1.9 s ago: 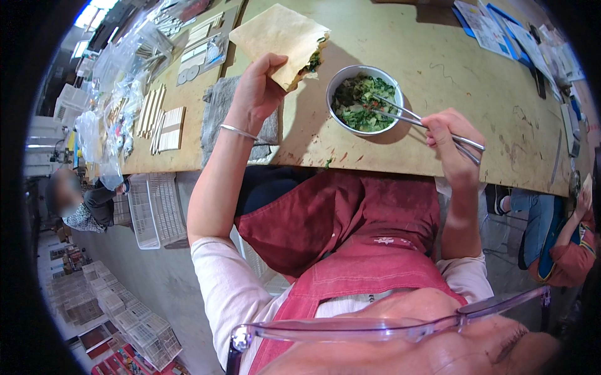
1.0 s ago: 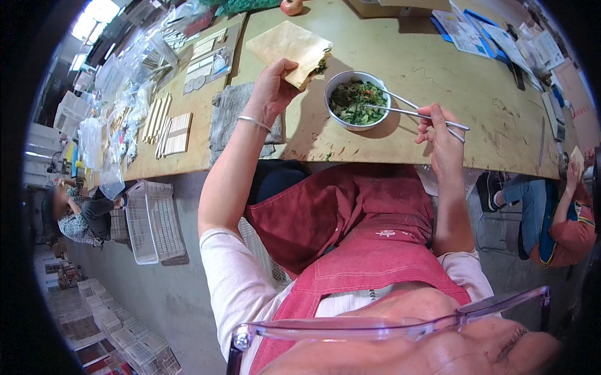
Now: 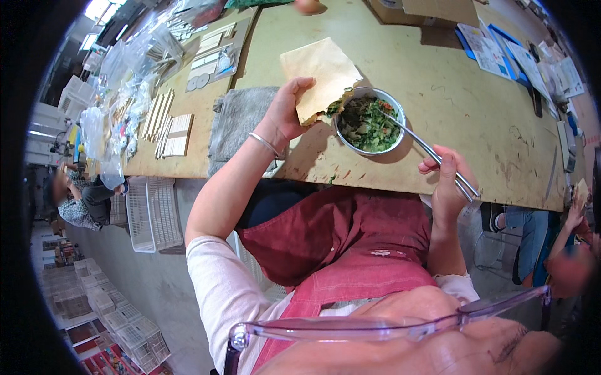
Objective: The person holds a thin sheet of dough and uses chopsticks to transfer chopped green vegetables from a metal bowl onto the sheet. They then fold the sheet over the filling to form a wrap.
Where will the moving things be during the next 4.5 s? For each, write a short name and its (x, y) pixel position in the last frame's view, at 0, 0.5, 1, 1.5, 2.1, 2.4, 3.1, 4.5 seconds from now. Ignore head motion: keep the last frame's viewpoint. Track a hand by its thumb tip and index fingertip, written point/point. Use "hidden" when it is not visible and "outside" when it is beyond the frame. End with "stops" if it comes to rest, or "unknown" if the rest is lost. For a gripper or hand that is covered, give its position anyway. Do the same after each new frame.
folded thin flatbread wrap: (321, 77) (331, 83) (330, 83) (329, 82) (333, 80) (337, 79) (339, 78) (342, 79)
pair of metal chopsticks: (430, 153) (438, 147) (427, 148) (398, 152) (411, 152) (414, 148) (423, 146) (412, 141)
left hand: (312, 81)/(327, 83) (321, 85)/(332, 89) (319, 85)/(335, 86) (320, 85)/(336, 86) (322, 83)/(340, 86) (326, 81)/(345, 85) (328, 80)/(346, 87) (331, 80)/(349, 84)
right hand: (445, 152)/(434, 146) (462, 156)/(447, 145) (436, 149)/(431, 140) (393, 154)/(399, 145) (421, 156)/(414, 148) (428, 150)/(419, 144) (446, 143)/(434, 141) (415, 141)/(411, 133)

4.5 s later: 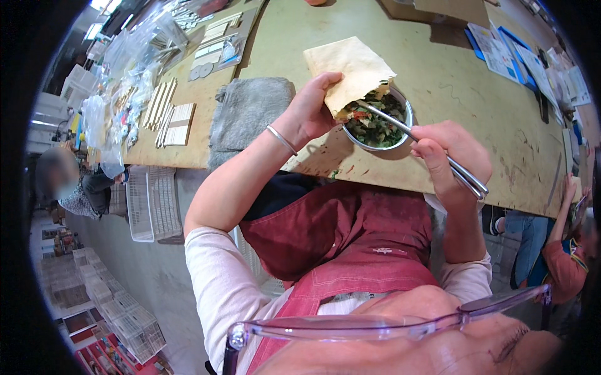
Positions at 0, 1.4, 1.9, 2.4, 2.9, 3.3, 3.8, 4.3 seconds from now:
folded thin flatbread wrap: (350, 73) (356, 74) (373, 87) (397, 135) (392, 137) (386, 132) (380, 131) (382, 145)
pair of metal chopsticks: (421, 141) (459, 136) (447, 133) (492, 208) (492, 230) (496, 237) (490, 222) (487, 200)
left hand: (339, 73)/(357, 79) (338, 73)/(357, 84) (352, 79)/(371, 88) (380, 153)/(404, 135) (346, 159)/(390, 125) (350, 164)/(388, 121) (344, 142)/(381, 112) (327, 147)/(370, 125)
right hand: (424, 140)/(421, 132) (514, 157)/(484, 145) (503, 153)/(473, 139) (553, 198)/(530, 196) (561, 212)/(539, 214) (563, 220)/(542, 218) (559, 206)/(537, 205) (556, 240)/(534, 215)

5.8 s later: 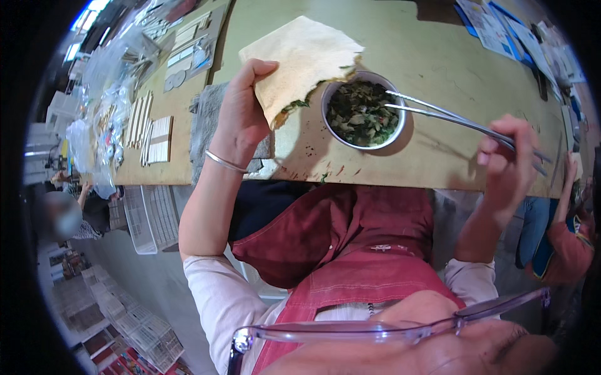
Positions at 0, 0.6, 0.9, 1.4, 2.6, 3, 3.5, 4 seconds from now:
folded thin flatbread wrap: (302, 64) (275, 52) (271, 53) (265, 52) (261, 49) (261, 51) (265, 50) (266, 50)
pair of metal chopsticks: (465, 123) (418, 120) (437, 103) (429, 117) (427, 99) (434, 109) (409, 140) (406, 147)
left hand: (270, 61)/(292, 59) (252, 57)/(261, 49) (248, 56)/(258, 49) (243, 56)/(251, 50) (239, 56)/(249, 48) (240, 56)/(250, 48) (243, 54)/(254, 48) (244, 53)/(253, 47)
right hand: (518, 126)/(495, 125) (405, 102)/(405, 113) (425, 86)/(423, 97) (419, 97)/(415, 107) (417, 83)/(413, 96) (431, 91)/(425, 102) (408, 134)/(406, 134) (401, 142)/(400, 142)

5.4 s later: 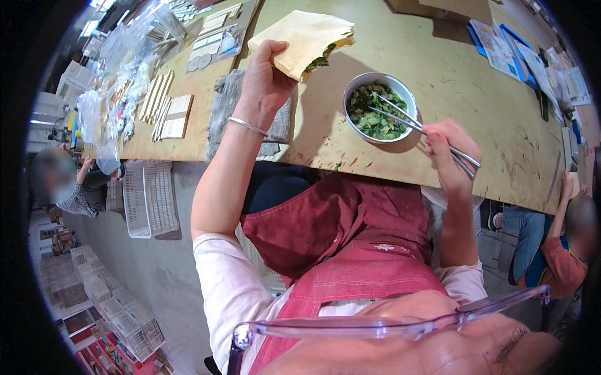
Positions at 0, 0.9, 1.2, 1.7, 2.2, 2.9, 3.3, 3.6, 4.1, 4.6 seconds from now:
folded thin flatbread wrap: (303, 41) (304, 43) (307, 44) (309, 47) (305, 49) (317, 56) (324, 63) (328, 64) (332, 67) (337, 70)
pair of metal chopsticks: (425, 130) (423, 128) (428, 125) (437, 132) (430, 120) (424, 120) (437, 130) (423, 119) (430, 137) (432, 141)
left hand: (283, 42)/(292, 38) (284, 44)/(295, 41) (287, 43)/(297, 42) (289, 46)/(300, 46) (286, 48)/(297, 46) (294, 50)/(306, 52) (302, 56)/(314, 59) (305, 56)/(318, 61) (305, 57)/(322, 64) (309, 59)/(327, 66)
right hand: (430, 133)/(428, 132) (424, 127)/(421, 126) (429, 126)/(428, 123) (443, 127)/(437, 126) (447, 122)/(435, 121) (428, 111)/(419, 111) (454, 128)/(439, 128) (433, 113)/(420, 113) (436, 135)/(430, 130) (434, 141)/(435, 134)

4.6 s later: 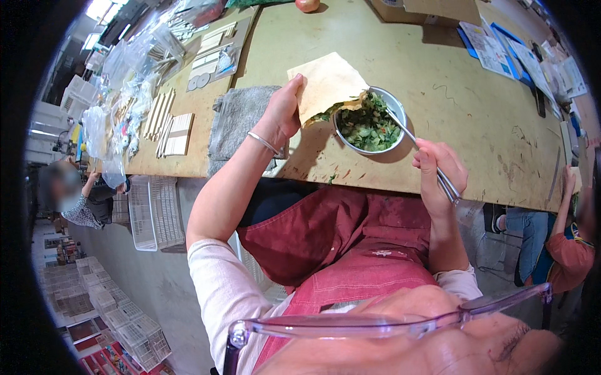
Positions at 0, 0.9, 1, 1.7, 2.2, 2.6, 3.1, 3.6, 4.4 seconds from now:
folded thin flatbread wrap: (328, 85) (332, 85) (332, 85) (338, 88) (335, 86) (312, 75) (315, 76) stops
pair of metal chopsticks: (420, 150) (394, 154) (392, 154) (419, 135) (439, 122) (433, 128) (418, 124) (412, 123) (392, 129)
left hand: (300, 76)/(318, 82) (309, 77)/(326, 83) (309, 77)/(327, 82) (314, 77)/(332, 83) (311, 75)/(328, 81) (290, 68)/(304, 74) stops
right hand: (421, 149)/(422, 142) (388, 156)/(393, 146) (387, 157)/(392, 147) (450, 125)/(427, 128) (480, 119)/(455, 119) (438, 115)/(429, 119) (422, 114)/(414, 116) (421, 117)/(411, 118) (393, 129)/(392, 128)

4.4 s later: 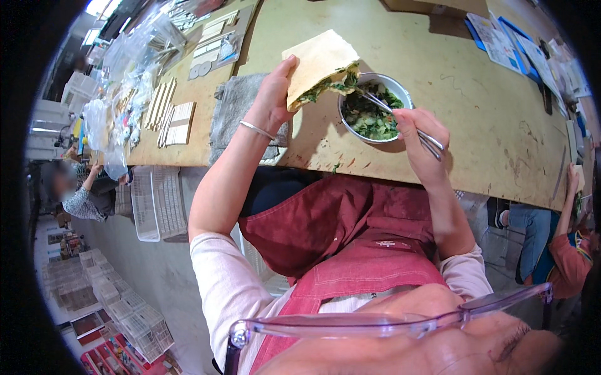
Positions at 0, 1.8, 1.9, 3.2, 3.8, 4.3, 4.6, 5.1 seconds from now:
folded thin flatbread wrap: (321, 65) (350, 79) (351, 80) (376, 124) (370, 121) (370, 130) (362, 126) (321, 65)
pair of metal chopsticks: (399, 118) (446, 89) (442, 86) (489, 149) (487, 140) (491, 144) (492, 144) (439, 74)
left hand: (293, 59)/(310, 62) (332, 64)/(349, 73) (332, 64)/(348, 74) (355, 101)/(371, 91) (347, 96)/(367, 86) (343, 105)/(374, 96) (347, 102)/(373, 88) (301, 60)/(317, 62)
right hand: (400, 118)/(399, 116) (509, 99)/(475, 99) (504, 88)/(470, 89) (541, 130)/(522, 131) (537, 120)/(516, 118) (539, 126)/(519, 121) (539, 127)/(519, 123) (490, 61)/(473, 68)

